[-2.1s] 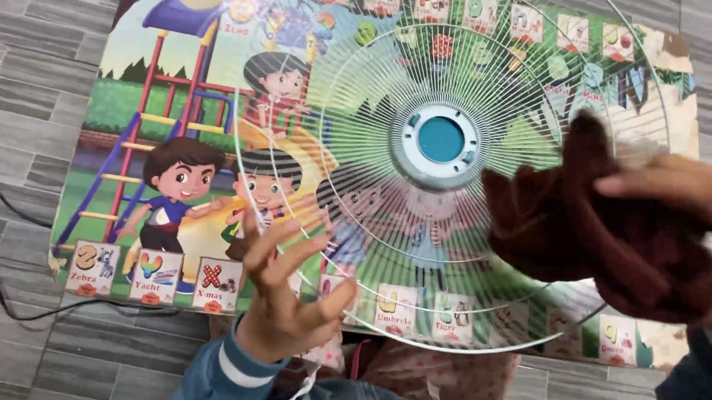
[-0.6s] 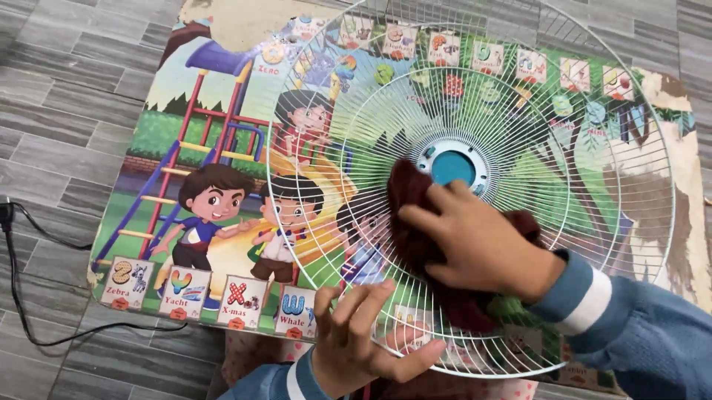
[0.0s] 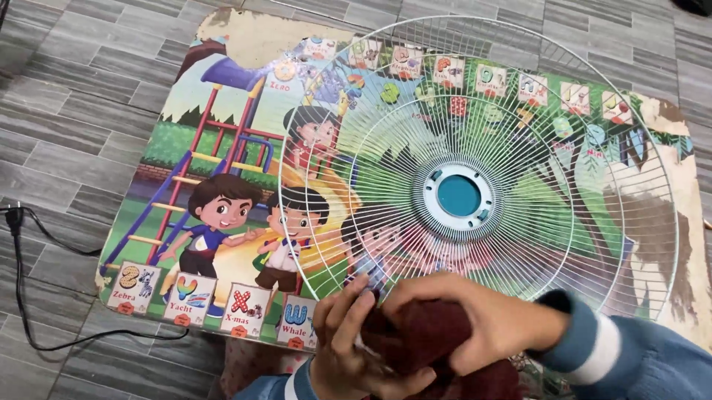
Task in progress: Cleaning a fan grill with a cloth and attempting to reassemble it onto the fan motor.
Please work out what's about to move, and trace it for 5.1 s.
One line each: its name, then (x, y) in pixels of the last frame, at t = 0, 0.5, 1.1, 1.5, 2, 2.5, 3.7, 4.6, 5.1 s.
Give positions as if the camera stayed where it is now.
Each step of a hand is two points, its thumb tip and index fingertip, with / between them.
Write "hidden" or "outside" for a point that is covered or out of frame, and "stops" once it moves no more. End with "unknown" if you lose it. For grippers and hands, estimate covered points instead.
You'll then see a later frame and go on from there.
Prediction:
dark maroon cloth: (434, 342) (454, 254) (459, 351) (441, 254) (445, 354) (457, 281) (453, 267) (454, 244) (449, 305)
white wire fan grill with teal hub: (458, 196) (458, 190) (459, 195) (455, 193) (459, 198) (458, 196) (459, 195) (455, 193) (469, 205)
left hand: (429, 366)/(369, 298) (412, 319)/(422, 323) (406, 320)/(422, 323) (407, 315)/(424, 319) (399, 319)/(417, 322) (417, 330)/(426, 332) (415, 328)/(425, 326) (419, 335)/(430, 323) (420, 333)/(421, 316)
right hand: (457, 361)/(395, 315) (460, 296)/(428, 231) (496, 385)/(434, 338) (455, 305)/(421, 250) (484, 375)/(412, 351) (489, 308)/(434, 243) (465, 307)/(426, 247) (483, 292)/(445, 231) (459, 365)/(419, 306)

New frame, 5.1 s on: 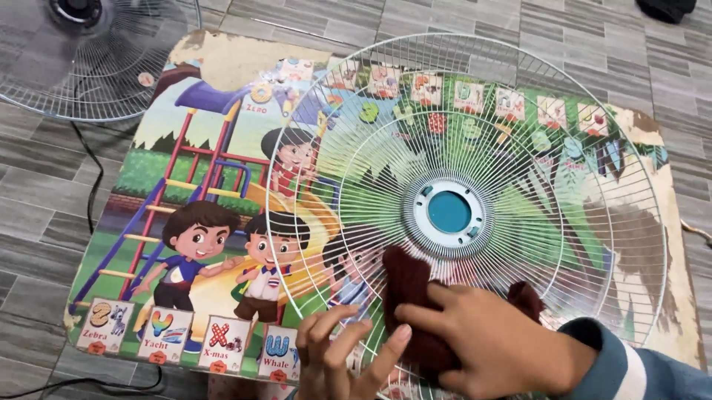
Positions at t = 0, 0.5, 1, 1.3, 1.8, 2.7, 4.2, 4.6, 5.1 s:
dark maroon cloth: (434, 313) (438, 317) (431, 320) (467, 351) (452, 252) (452, 229) (463, 341) (478, 235) (453, 349)
white wire fan grill with teal hub: (449, 212) (455, 203) (456, 202) (463, 201) (459, 199) (458, 191) (468, 204) (458, 199) (469, 203)
left hand: (406, 343)/(405, 326) (404, 350)/(402, 330) (399, 341)/(403, 316) (396, 341)/(404, 309) (407, 355)/(407, 326) (401, 350)/(390, 342) (401, 353)/(388, 352) (396, 351)/(392, 358) (400, 350)/(388, 347)
right hand: (446, 374)/(405, 315) (463, 367)/(413, 303) (445, 383)/(403, 333) outside/(415, 359) (467, 311)/(417, 264) (477, 293)/(445, 228) (479, 379)/(465, 369) (503, 309)/(476, 230) (480, 390)/(466, 374)

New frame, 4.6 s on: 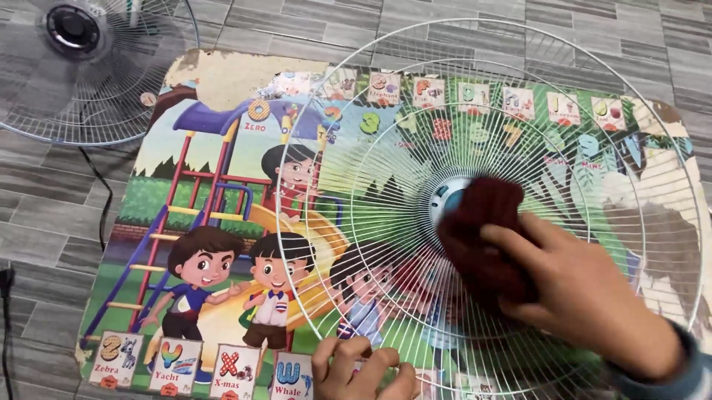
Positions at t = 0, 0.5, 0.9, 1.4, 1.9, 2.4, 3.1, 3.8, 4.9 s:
dark maroon cloth: (489, 244) (469, 366) (460, 250) (470, 363) (491, 287) (490, 306) (480, 244) (482, 338) (487, 366)
right hand: (521, 321)/(487, 240) outside/(483, 392) (479, 317)/(450, 243) outside/(469, 392) (558, 356)/(483, 290) (506, 366)/(475, 302) (515, 304)/(489, 232) (528, 399)/(491, 357) (527, 397)/(499, 379)

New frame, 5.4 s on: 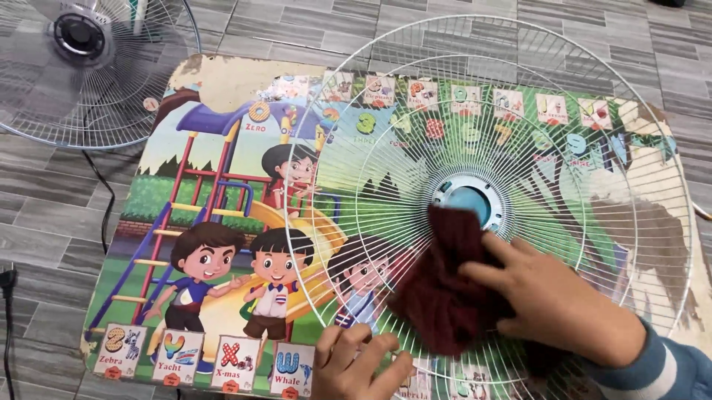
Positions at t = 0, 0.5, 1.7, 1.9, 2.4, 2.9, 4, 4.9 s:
dark maroon cloth: (454, 287) (475, 351) (487, 281) (484, 265) (510, 356) (511, 309) (423, 315) (395, 374)
white wire fan grill with teal hub: (466, 208) (464, 211) (464, 211) (465, 206) (484, 214) (488, 203) (466, 223) (461, 246)
left hand: (408, 355)/(404, 360) (401, 355)/(404, 360) (419, 365)/(410, 365) (418, 362)/(408, 364) (411, 364)/(406, 359) (409, 375)/(404, 358) (457, 375)/outside outside/(322, 330)
right hand: (514, 327)/(465, 274) (535, 388)/(505, 346) (508, 337)/(494, 268) (488, 333)/(459, 257) outside/(490, 355) (513, 376)/(488, 316) (402, 346)/(392, 293) (380, 351)/(348, 334)

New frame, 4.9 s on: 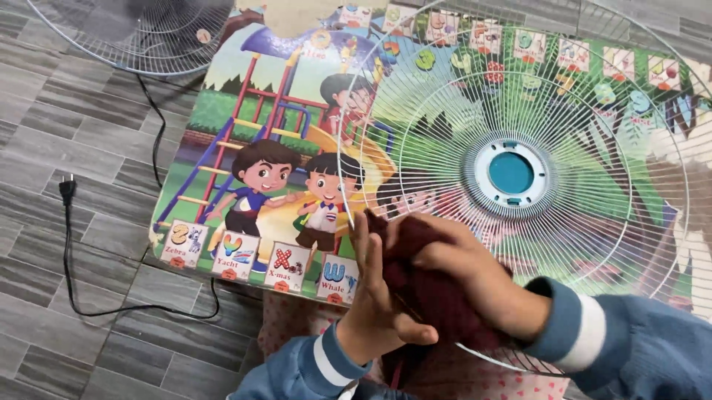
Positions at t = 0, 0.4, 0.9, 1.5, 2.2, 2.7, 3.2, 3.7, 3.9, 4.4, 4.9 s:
dark maroon cloth: (439, 283) (476, 252) (449, 304) (483, 261) (475, 269) (453, 325) (506, 264) (478, 293) (482, 296) (596, 213) (508, 251)
left hand: (437, 336)/(375, 236) (477, 339)/(456, 331) (465, 346)/(399, 256) (492, 336)/(479, 345) (475, 340)/(446, 315) (468, 363)/(411, 270) (466, 325)/(470, 334) (441, 366)/(446, 298) (446, 370)/(423, 356) (403, 319)/(393, 311) (413, 284)/(419, 272)
right hand: (426, 263)/(395, 248) (506, 227)/(465, 198) (452, 254)/(420, 239) (447, 292)/(440, 259) (497, 232)/(476, 195) (429, 305)/(421, 279) (544, 225)/(503, 195) (456, 270)/(447, 232) (472, 255)/(462, 214) (636, 171)/(624, 159) (509, 299)/(503, 249)

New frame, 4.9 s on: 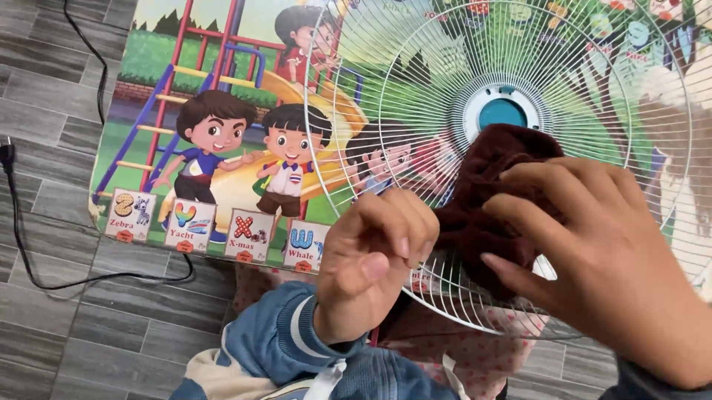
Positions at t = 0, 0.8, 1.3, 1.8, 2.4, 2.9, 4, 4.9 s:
left hand: (387, 263)/(394, 248) (450, 302)/(458, 303) (476, 316)/(467, 321) (480, 329)/(477, 340) (480, 324)/(478, 333) (476, 319)/(479, 328) (480, 330)/(481, 331) (482, 328)/(486, 330)
right hand: (499, 263)/(498, 208) (485, 366)/(488, 347) (479, 347)/(474, 346) (509, 337)/(501, 339) (501, 344)/(500, 334) (491, 338)/(497, 326) (513, 334)/(518, 321) (491, 350)/(492, 346)

